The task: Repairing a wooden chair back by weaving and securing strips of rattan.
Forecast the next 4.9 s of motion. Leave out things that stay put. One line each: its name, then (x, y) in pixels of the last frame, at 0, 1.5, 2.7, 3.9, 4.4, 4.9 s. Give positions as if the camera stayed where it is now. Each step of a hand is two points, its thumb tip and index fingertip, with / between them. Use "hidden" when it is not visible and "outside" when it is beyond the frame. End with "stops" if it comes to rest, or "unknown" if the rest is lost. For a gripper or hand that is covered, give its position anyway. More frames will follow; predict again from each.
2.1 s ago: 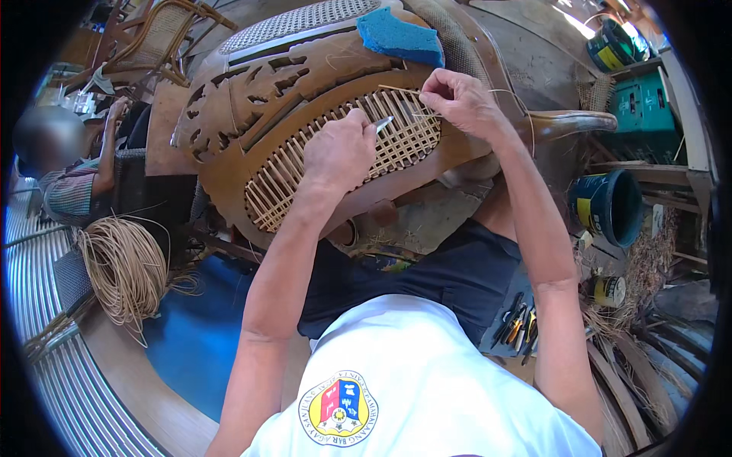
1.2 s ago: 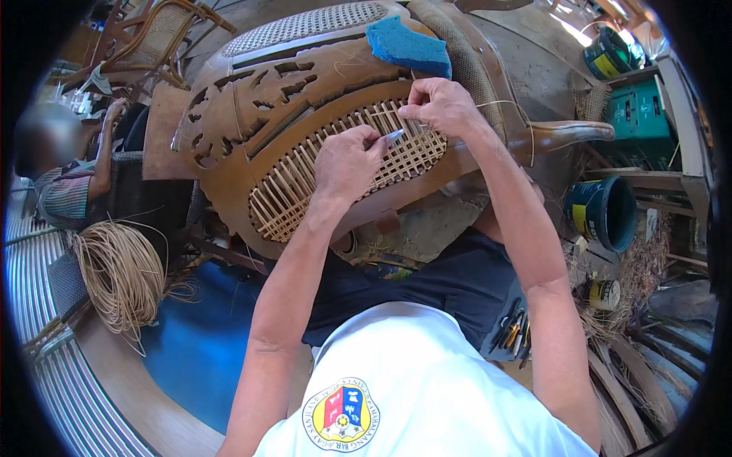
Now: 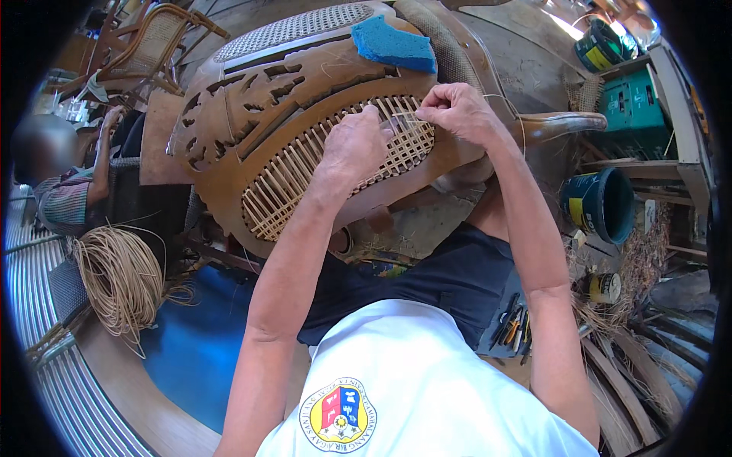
thin rattan strip: (414, 112) (364, 138) (312, 171) (324, 168) stops
pointed metal weaving tool: (387, 126) (301, 153) (195, 235) (421, 109) (431, 102) (436, 108)
left hand: (388, 131)/(372, 128) (310, 163)/(294, 159) (208, 238)/(203, 246) (420, 123)/(414, 112) (424, 113)/(421, 106) (423, 115)/(420, 106)
right hand: (421, 112)/(425, 112) (455, 108)/(457, 95) (439, 109)/(442, 109) (437, 111)/(439, 108) (439, 111)/(439, 107) (453, 118)/(454, 106)

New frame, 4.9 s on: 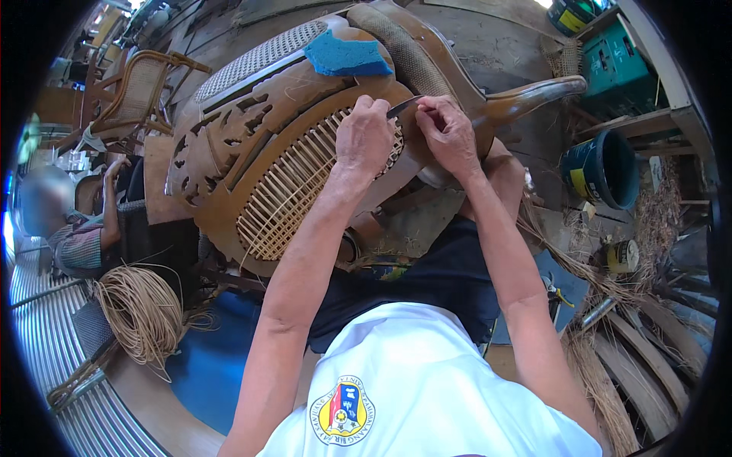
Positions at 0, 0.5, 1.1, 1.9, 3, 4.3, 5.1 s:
thin rattan strip: (307, 186) (345, 158) (330, 169) (316, 175) (308, 189) (292, 200) (297, 199)
pointed metal weaving tool: (401, 107) (332, 119) (317, 170) (254, 224) (236, 278) (222, 270) (353, 134)
left hand: (390, 117)/(386, 108) (342, 135)/(333, 128) (314, 181)/(304, 180) (270, 217)/(265, 220) (251, 267)/(253, 273) (234, 259)/(235, 261) (346, 153)/(338, 147)
right hand: (420, 113)/(419, 101) (419, 108)/(418, 103) (395, 109)/(408, 106) (403, 129)/(400, 126) (407, 118)/(405, 118) (389, 135)/(388, 131) (398, 115)/(389, 115)

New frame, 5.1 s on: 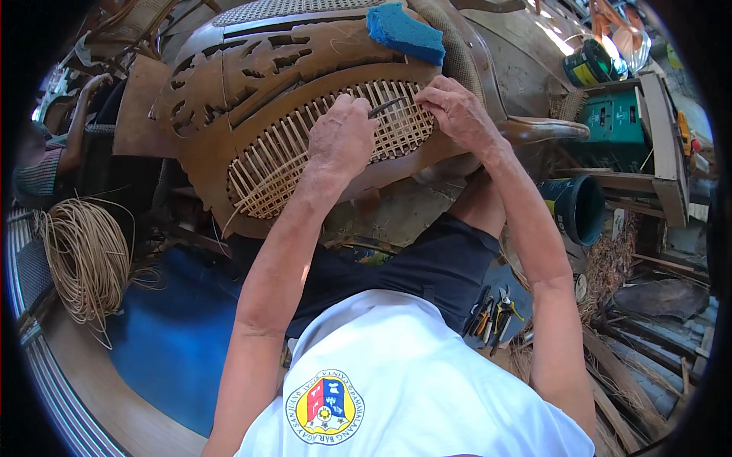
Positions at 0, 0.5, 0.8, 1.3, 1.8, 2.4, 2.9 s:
thin rattan strip: (301, 157) (305, 157) (305, 161) (305, 160) (370, 121) (292, 164) (305, 167)
left hand: (371, 123)/(362, 115) (380, 117)/(373, 113) (378, 115)/(379, 110) (374, 119)/(380, 113) (349, 129)/(348, 122) (190, 249)/(185, 250) (184, 248)/(171, 233)
right hand: (432, 104)/(424, 101) (427, 105)/(423, 104) (426, 106)/(418, 100) (428, 109)/(415, 106) (421, 113)/(417, 115) (315, 138)/(314, 130) (343, 144)/(340, 143)

